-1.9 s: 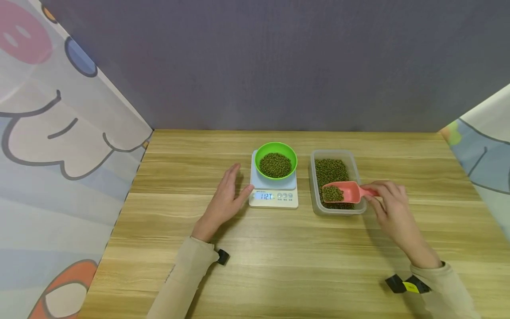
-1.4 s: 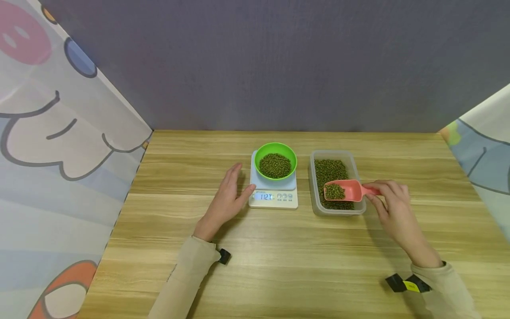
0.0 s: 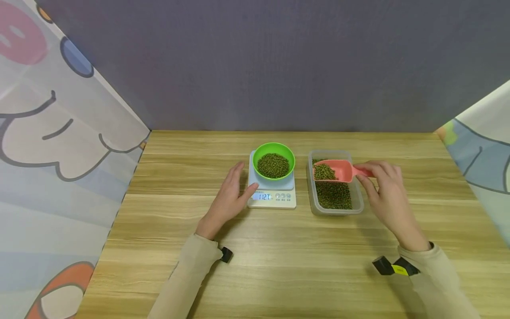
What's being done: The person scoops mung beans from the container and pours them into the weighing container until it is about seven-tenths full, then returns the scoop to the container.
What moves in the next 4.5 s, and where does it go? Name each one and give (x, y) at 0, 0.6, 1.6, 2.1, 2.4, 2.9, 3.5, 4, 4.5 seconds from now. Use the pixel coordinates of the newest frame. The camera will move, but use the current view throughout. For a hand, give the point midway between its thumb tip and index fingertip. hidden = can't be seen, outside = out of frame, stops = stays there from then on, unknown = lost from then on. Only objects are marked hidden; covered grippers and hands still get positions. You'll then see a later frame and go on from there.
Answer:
pink plastic scoop: (341, 171) (317, 151) (303, 148) (305, 150) (313, 153) (324, 158) (336, 163) (345, 171) (345, 183)
right hand: (361, 174) (335, 152) (317, 147) (320, 150) (328, 152) (341, 158) (355, 164) (363, 172) (361, 184)

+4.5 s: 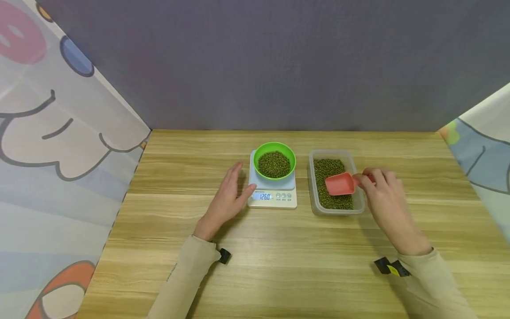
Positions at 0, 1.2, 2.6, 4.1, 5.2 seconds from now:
pink plastic scoop: (347, 183) (337, 188) (344, 188) (350, 180) (312, 152)
right hand: (363, 184) (349, 190) (361, 190) (368, 184) (327, 151)

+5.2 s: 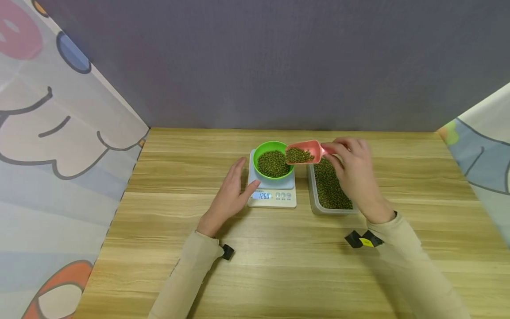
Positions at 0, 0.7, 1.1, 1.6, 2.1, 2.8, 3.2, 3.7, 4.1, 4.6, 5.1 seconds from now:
pink plastic scoop: (312, 152) (304, 148) (305, 148) (317, 152) (332, 156) (346, 163) (347, 162) (343, 174) (339, 180) (337, 182) (339, 185)
right hand: (327, 150) (318, 145) (322, 147) (333, 151) (349, 156) (364, 162) (364, 163) (361, 172) (351, 180) stops

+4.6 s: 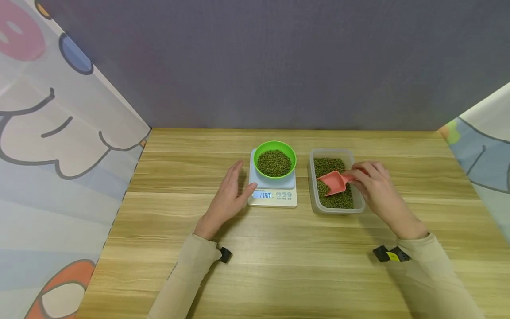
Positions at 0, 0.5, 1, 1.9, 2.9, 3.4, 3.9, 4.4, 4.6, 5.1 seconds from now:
pink plastic scoop: (338, 182) (339, 184) (340, 186) (342, 185) (344, 184) (347, 177) (337, 159) (311, 147) (305, 146) (302, 145)
right hand: (350, 181) (353, 183) (355, 186) (359, 186) (362, 186) (366, 179) (356, 161) (328, 144) (320, 143) (323, 144)

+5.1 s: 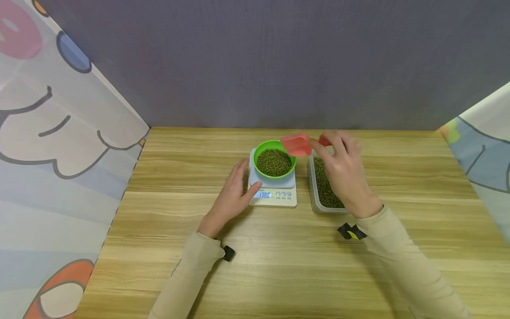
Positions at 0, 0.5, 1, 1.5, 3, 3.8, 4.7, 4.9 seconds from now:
pink plastic scoop: (302, 144) (310, 148) (323, 151) (335, 157) (340, 186) (341, 188) (345, 185) (345, 185)
right hand: (323, 143) (328, 147) (338, 151) (353, 156) (352, 184) (356, 186) (363, 186) (364, 186)

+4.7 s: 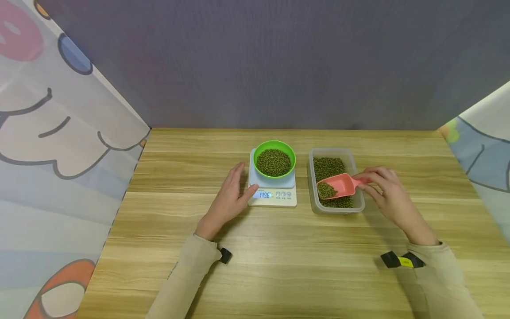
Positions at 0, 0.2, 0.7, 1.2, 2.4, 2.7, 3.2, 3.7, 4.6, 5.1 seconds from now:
pink plastic scoop: (344, 185) (345, 185) (346, 181) (344, 167) (304, 143) (301, 144) (317, 149) (328, 158) (339, 166) (333, 172)
right hand: (362, 186) (363, 186) (366, 183) (363, 168) (319, 138) (319, 141) (333, 150) (346, 161) (356, 173) (346, 177)

